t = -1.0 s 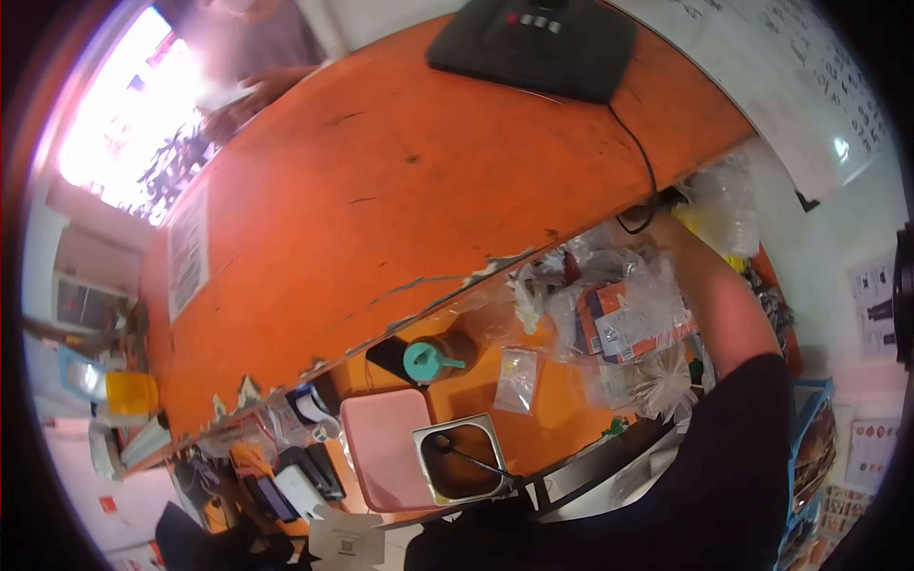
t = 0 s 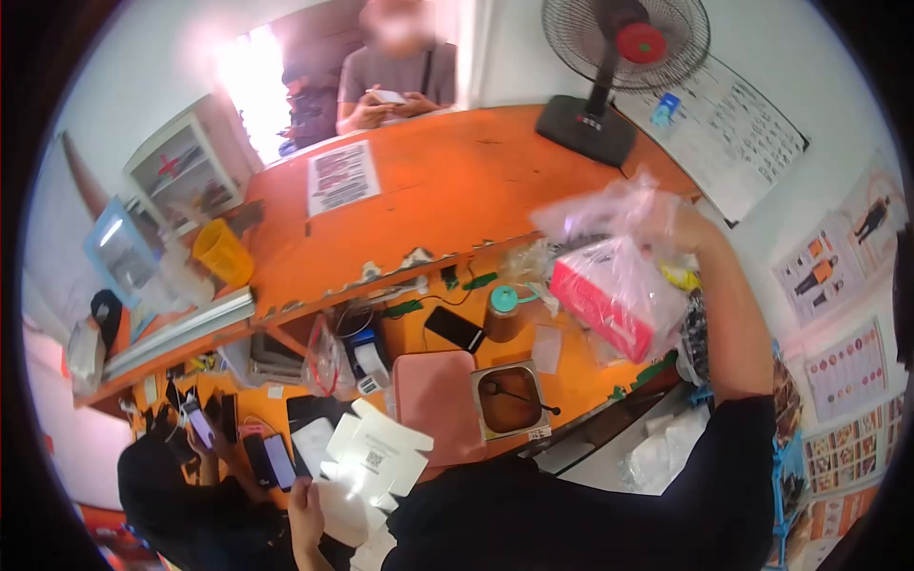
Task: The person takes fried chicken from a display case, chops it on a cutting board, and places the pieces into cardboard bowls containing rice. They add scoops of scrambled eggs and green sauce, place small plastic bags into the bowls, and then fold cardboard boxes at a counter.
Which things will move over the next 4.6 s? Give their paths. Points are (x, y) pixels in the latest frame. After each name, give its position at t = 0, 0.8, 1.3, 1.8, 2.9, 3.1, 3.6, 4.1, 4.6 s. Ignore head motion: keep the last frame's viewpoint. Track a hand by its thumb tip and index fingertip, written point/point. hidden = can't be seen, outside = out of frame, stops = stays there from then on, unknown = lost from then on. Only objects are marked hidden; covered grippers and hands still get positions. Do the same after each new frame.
flat printed cardboard box: (364, 478) (364, 482) (401, 453) outside hidden hidden outside outside outside
plastic bag with red box: (617, 285) (396, 152) (353, 225) hidden hidden hidden hidden hidden hidden
left hand: (310, 484)/(315, 485) (334, 517)/(339, 513) (348, 471)/(341, 466) outside unknown
right hand: (628, 237)/(618, 226) (402, 164)/(415, 134) (395, 448)/(392, 451) outside/(484, 568) unknown

